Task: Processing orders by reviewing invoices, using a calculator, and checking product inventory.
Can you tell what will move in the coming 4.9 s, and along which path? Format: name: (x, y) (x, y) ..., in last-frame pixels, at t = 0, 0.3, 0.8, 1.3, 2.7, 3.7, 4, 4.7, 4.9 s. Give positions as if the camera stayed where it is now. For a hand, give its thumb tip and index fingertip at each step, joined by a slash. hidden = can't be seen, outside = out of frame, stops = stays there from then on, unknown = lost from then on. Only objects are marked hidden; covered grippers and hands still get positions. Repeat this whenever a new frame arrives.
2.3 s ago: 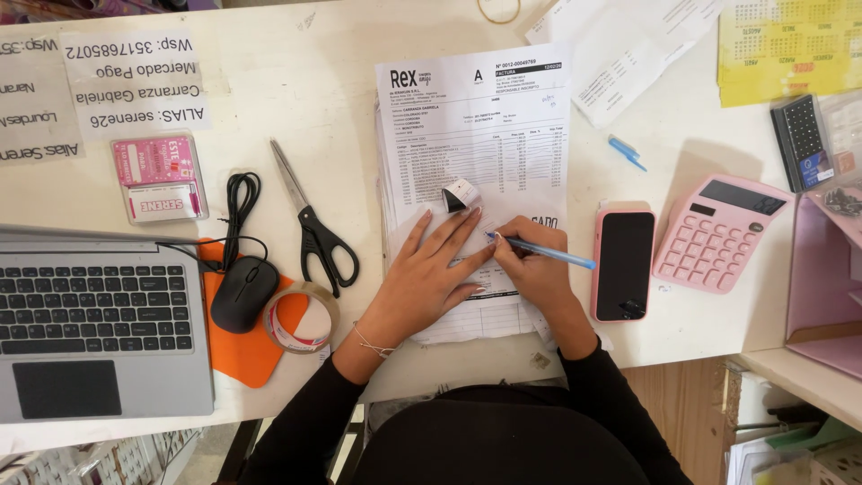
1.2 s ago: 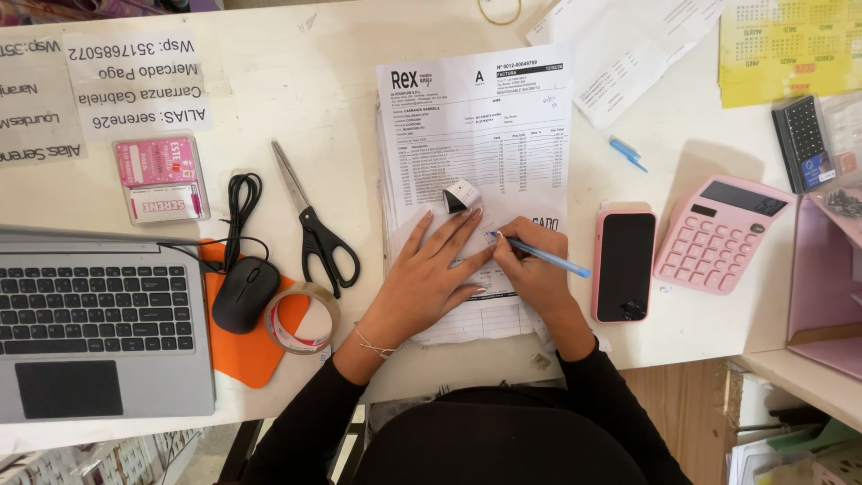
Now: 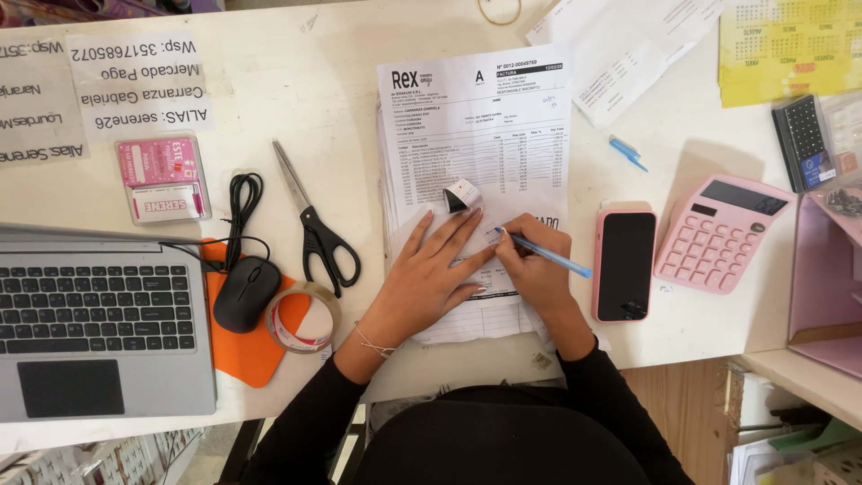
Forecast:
blue ballpoint pen: (544, 253) (545, 250) (538, 247) (537, 248) (542, 248) (545, 246) (557, 238) (500, 201) (500, 201)
left hand: (485, 286)/(496, 245) (485, 286)/(494, 249) (486, 284)/(494, 250) (486, 284)/(494, 250) (486, 285)/(494, 251) (486, 285)/(496, 249) (484, 283)/(498, 252) (479, 273)/(486, 255) (485, 268)/(490, 250)
right hand: (505, 228)/(502, 236) (498, 231)/(499, 230) (490, 228)/(486, 232) (491, 228)/(488, 232) (499, 224)/(496, 231) (502, 224)/(499, 230) (513, 219)/(511, 223) (535, 221)/(546, 222) (506, 253)/(517, 243)

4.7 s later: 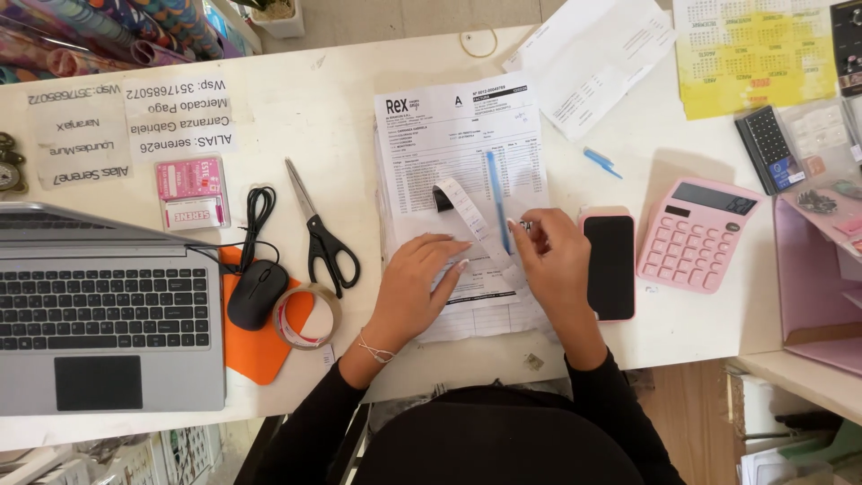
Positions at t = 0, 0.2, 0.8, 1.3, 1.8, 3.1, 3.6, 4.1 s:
roll of white price labels: (454, 199) (456, 202) (443, 226) (443, 225) (460, 227) (468, 248) (452, 220) (452, 220)
small white price sticker: hidden hidden hidden hidden hidden (500, 293) (573, 309) outside
left hand: (462, 266)/(469, 249) (465, 258)/(471, 243) (467, 279)/(466, 288) (461, 266)/(459, 271) (468, 262)/(473, 267) (468, 268)/(471, 261) (526, 347)/(525, 283) outside
right hand: (513, 218)/(523, 220) (488, 249)/(498, 239) (484, 291)/(484, 288) (477, 281)/(470, 280) (481, 286)/(491, 261) (504, 293)/(509, 294) (547, 337)/(580, 299) outside

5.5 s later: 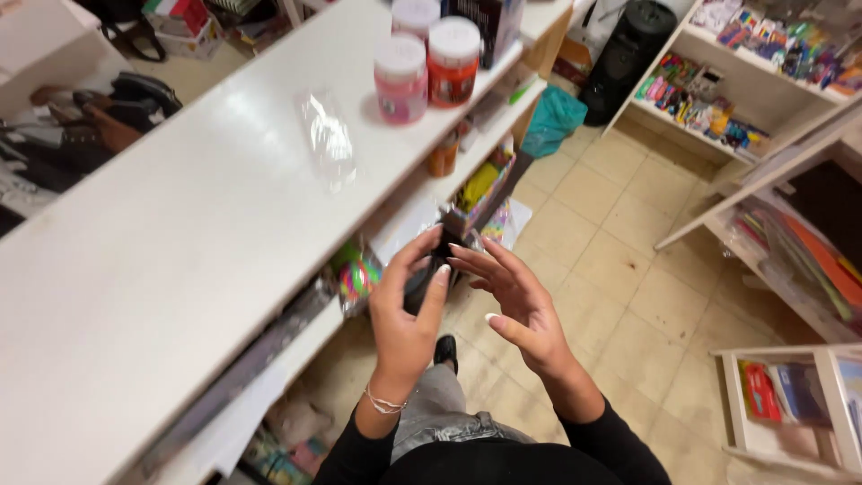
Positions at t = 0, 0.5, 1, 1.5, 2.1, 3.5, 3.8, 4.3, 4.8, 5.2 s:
pink jar with white lid: (400, 81) (400, 81) (390, 104) (366, 268) outside outside outside outside outside outside
left hand: (446, 270)/(434, 232) (418, 77)/(376, 22) (422, 79)/(355, 60) (351, 282)/(329, 267) outside outside unknown
right hand: (490, 322)/(486, 237) (456, 118)/(462, 61) (463, 101)/(462, 59) (421, 243)/(387, 168) outside unknown

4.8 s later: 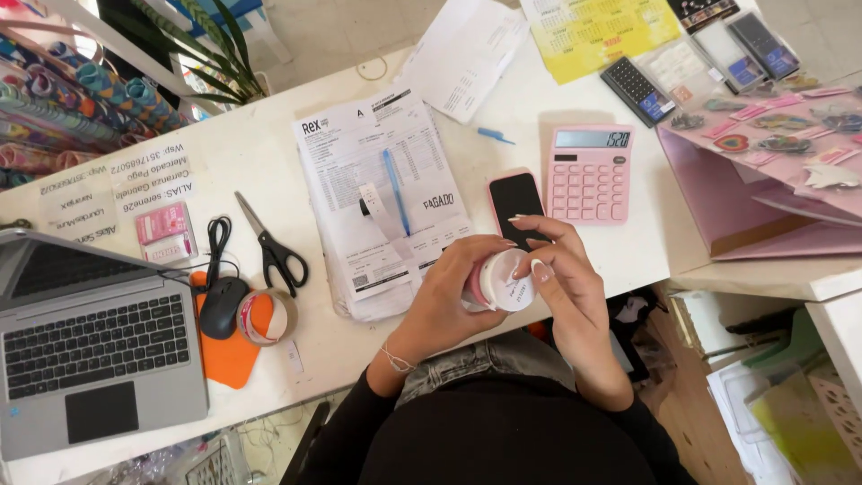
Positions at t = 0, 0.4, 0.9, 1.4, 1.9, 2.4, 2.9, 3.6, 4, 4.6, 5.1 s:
roll of white price labels: (369, 202) (369, 202) (369, 202) (369, 202) (369, 202) (369, 202) (369, 202) (389, 217) (418, 223) (451, 235) (445, 243)
pink jar with white lid: (502, 280) (506, 287) (552, 286) (615, 266) (598, 242) stops
left hand: (510, 305)/(507, 248) (521, 307)/(513, 252) (566, 310)/(556, 253) (599, 301)/(599, 245) (545, 273)/(537, 228) (488, 244)/(481, 213) (391, 249)/(376, 226) (380, 235)/(386, 225) (443, 244)/(438, 237) (443, 237)/(446, 243) (435, 252)/(439, 265)
right hand: (536, 265)/(516, 278) (502, 279)/(510, 273) (534, 288)/(546, 245) (586, 282)/(622, 237) (567, 247)/(608, 214) (569, 236)/(593, 220) (456, 256)/(459, 231) (421, 280)/(421, 247) (451, 257)/(454, 226) (453, 260)/(460, 227) (436, 264)/(435, 253)

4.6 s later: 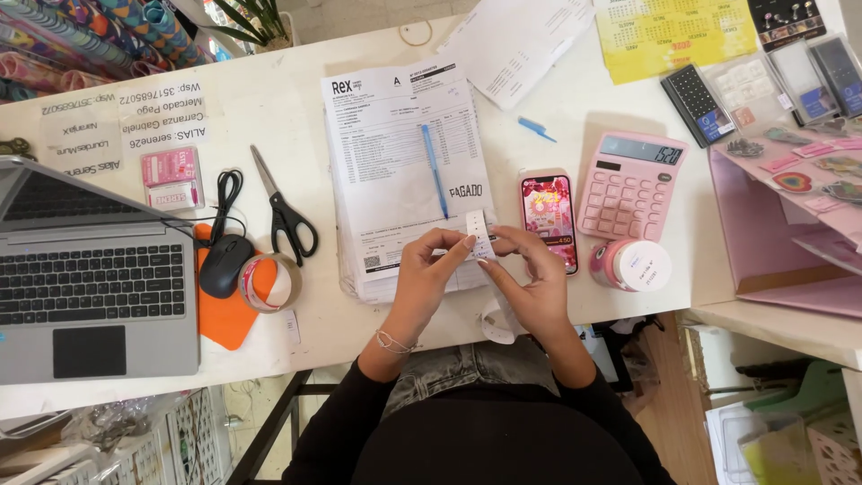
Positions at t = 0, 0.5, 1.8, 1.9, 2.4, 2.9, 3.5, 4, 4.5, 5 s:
roll of white price labels: (477, 230) (468, 237) (403, 207) (411, 206) (420, 207) (425, 207) (429, 206) stops
left hand: (474, 237)/(475, 242) (462, 250)/(464, 263) (431, 217)/(430, 226) (436, 216)/(434, 224) (453, 222)/(449, 229) (491, 237)/(485, 248) (502, 238)/(508, 248) (521, 234)/(527, 246) (522, 226)/(528, 238) (519, 225)/(524, 238)
right hand: (480, 261)/(494, 228) (462, 264)/(464, 252) (476, 269)/(477, 274) (481, 268)/(481, 271) (484, 277)/(482, 268) (489, 284)/(485, 270) (509, 275)/(511, 270) (515, 264)/(538, 234) (511, 263)/(539, 228) (503, 268)/(529, 231)

